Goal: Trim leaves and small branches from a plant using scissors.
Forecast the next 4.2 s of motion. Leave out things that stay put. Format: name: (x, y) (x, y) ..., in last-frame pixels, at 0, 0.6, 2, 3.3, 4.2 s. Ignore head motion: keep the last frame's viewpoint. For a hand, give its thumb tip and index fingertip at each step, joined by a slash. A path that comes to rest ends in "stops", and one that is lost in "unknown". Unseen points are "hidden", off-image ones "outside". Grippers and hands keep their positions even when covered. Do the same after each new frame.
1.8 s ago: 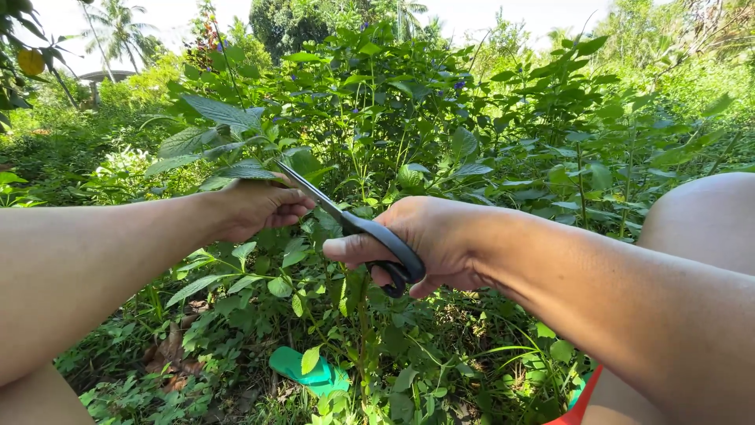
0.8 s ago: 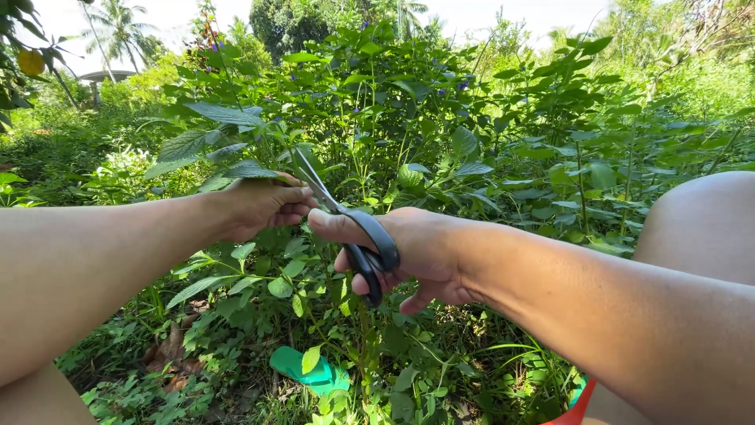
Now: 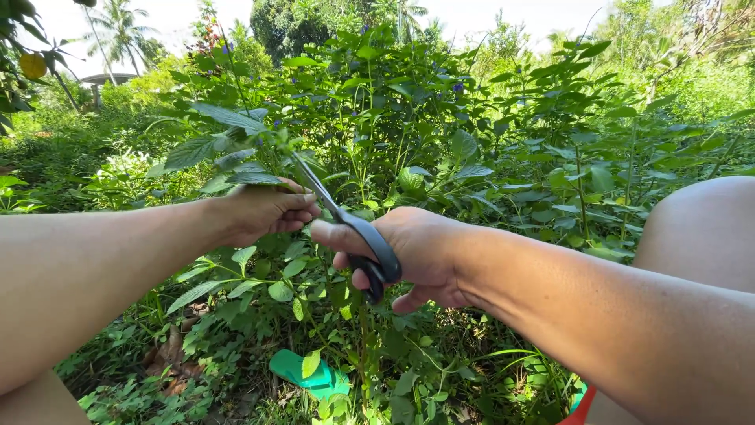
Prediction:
black-handled scissors: (349, 223) (348, 226) (356, 220) (360, 235) (357, 236)
left hand: (311, 196)/(313, 201) (312, 196)/(314, 201) (319, 203)/(317, 202) (308, 195)/(305, 188) (308, 193)/(307, 187)

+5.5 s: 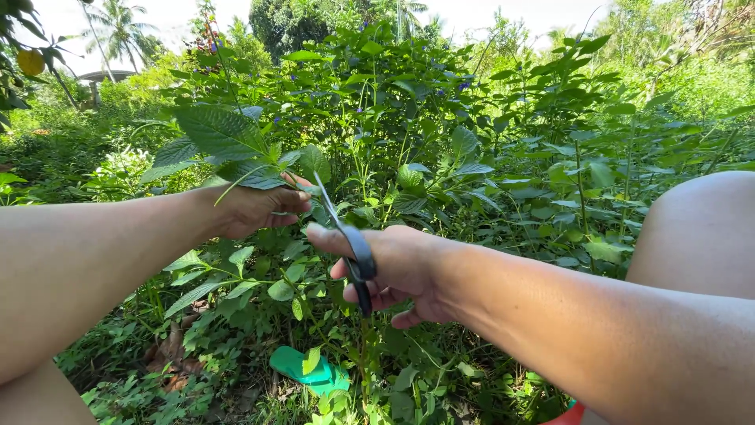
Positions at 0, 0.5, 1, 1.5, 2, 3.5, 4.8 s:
black-handled scissors: (346, 235) (342, 240) (340, 235) (346, 248) (357, 244) (367, 256) (366, 235)
bunch of leafy green cuttings: (228, 151) (224, 149) (222, 152) (219, 160) (219, 165) stops
left hand: (309, 197)/(310, 192) (305, 194)/(303, 192) (303, 195)/(306, 194) (299, 201)/(307, 199) (298, 208)/(309, 204) (297, 202)/(303, 200) (301, 203)/(308, 207)
right hand: (316, 233)/(341, 278) (320, 221)/(338, 283) (319, 239)/(342, 284) (331, 256)/(359, 298) (352, 262)/(374, 288) (362, 277)/(396, 298) (361, 243)/(388, 282)

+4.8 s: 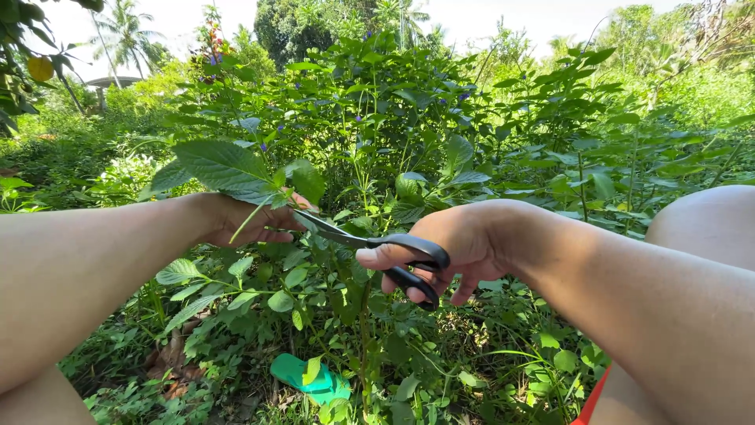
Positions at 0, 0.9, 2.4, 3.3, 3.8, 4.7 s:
black-handled scissors: (368, 244) (388, 226) (378, 216) (378, 230) (372, 193) (410, 144)
bunch of leafy green cuttings: (229, 174) (231, 158) (243, 166) (218, 148) (237, 165) (230, 182)
left hand: (303, 211)/(310, 214) (299, 185)/(302, 195) (314, 197)/(317, 187) (306, 180)/(300, 184) (315, 185)/(315, 191) (330, 211)/(315, 220)
right hand: (363, 253)/(390, 291) (356, 244)/(403, 272) (347, 226)/(379, 260) (348, 230)/(379, 267) (353, 189)/(361, 229) (378, 174)/(413, 198)

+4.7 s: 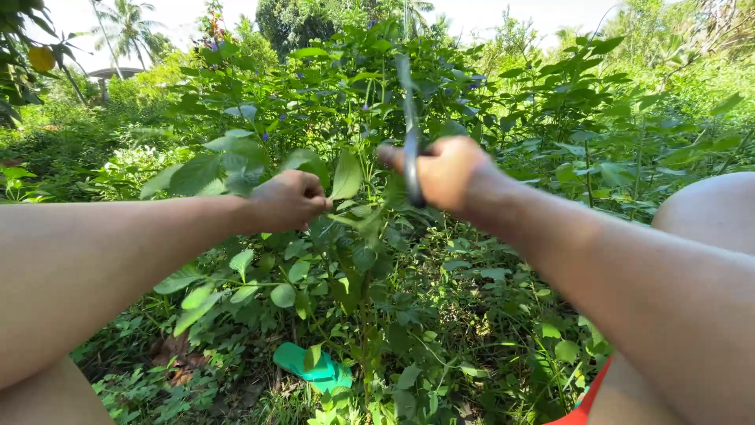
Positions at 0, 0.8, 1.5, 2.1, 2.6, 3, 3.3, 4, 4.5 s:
black-handled scissors: (412, 132) (409, 192) (417, 150) (409, 186) (401, 189) (397, 195) (395, 196) stops
bunch of leafy green cuttings: (230, 171) (233, 164) (249, 183) (236, 182) (252, 167) (256, 172) stops
left hand: (332, 201)/(316, 210) (320, 191)/(312, 188) (321, 209)/(318, 213) (314, 199)/(305, 204) (323, 193)/(313, 197) (327, 198)/(315, 201) (328, 203)/(318, 206) stops
right hand: (380, 163)/(415, 187) (384, 191)/(409, 224) (398, 155)/(419, 185) (382, 189)/(412, 219) (374, 192)/(405, 232) (373, 195)/(401, 235) (368, 195)/(393, 238) (363, 192)/(391, 237) (366, 191)/(399, 231)

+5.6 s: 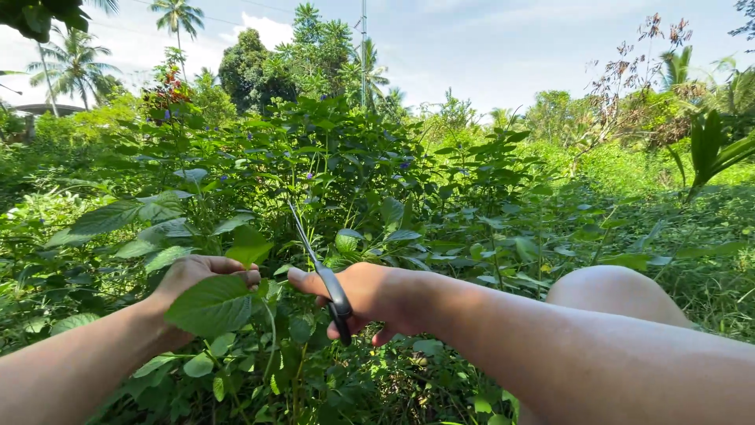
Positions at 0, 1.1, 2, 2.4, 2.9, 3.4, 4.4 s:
left hand: (247, 273)/(253, 270) (257, 272)/(255, 271) (262, 265)/(262, 265) (264, 260)/(252, 266) (268, 267)/(257, 272) (269, 265)/(258, 271) (257, 261)/(250, 260)
right hand: (294, 273)/(320, 313) (294, 284)/(324, 313) (298, 268)/(326, 308) (301, 268)/(324, 310) (295, 283)/(327, 314) (284, 293)/(318, 320) (291, 275)/(313, 321)

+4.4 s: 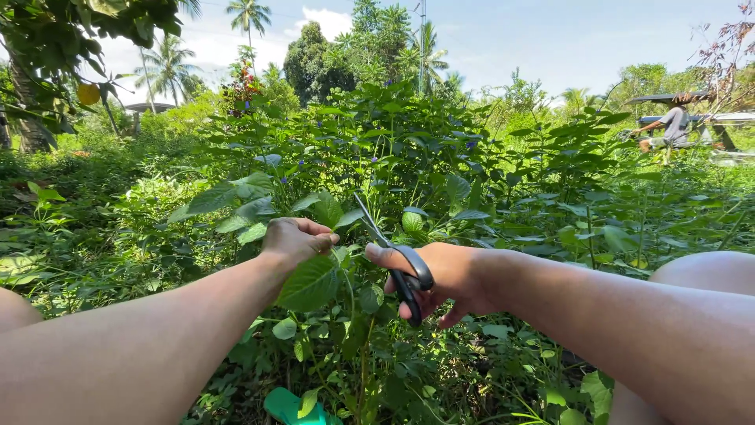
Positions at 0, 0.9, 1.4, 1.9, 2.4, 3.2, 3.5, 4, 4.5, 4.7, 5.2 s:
black-handled scissors: (394, 254) (404, 252) (401, 247) (397, 252) (399, 250) (398, 255) (387, 261) (388, 256) (386, 257) (390, 255) (415, 221)
bunch of leafy green cuttings: (271, 227) (274, 222) (270, 217) (270, 222) (271, 225) (272, 225) (280, 228) (281, 223) (283, 224) (283, 227) (256, 199)
left hand: (332, 239)/(326, 238) (335, 239)/(336, 233) (338, 232)/(334, 238) (340, 235)/(334, 235) (338, 240)/(332, 239) (336, 244)/(326, 243) (345, 233)/(341, 237) (351, 232)/(348, 237) (332, 239)/(338, 237) (333, 232)/(341, 233) (336, 210)/(331, 209)
right hand: (373, 248)/(389, 296) (380, 249)/(401, 287) (378, 246)/(399, 285) (380, 241)/(397, 293) (381, 244)/(396, 285) (377, 250)/(394, 301) (366, 266)/(386, 302) (367, 262)/(384, 291) (365, 269)/(388, 291) (368, 281)/(400, 299) (390, 231)/(415, 257)

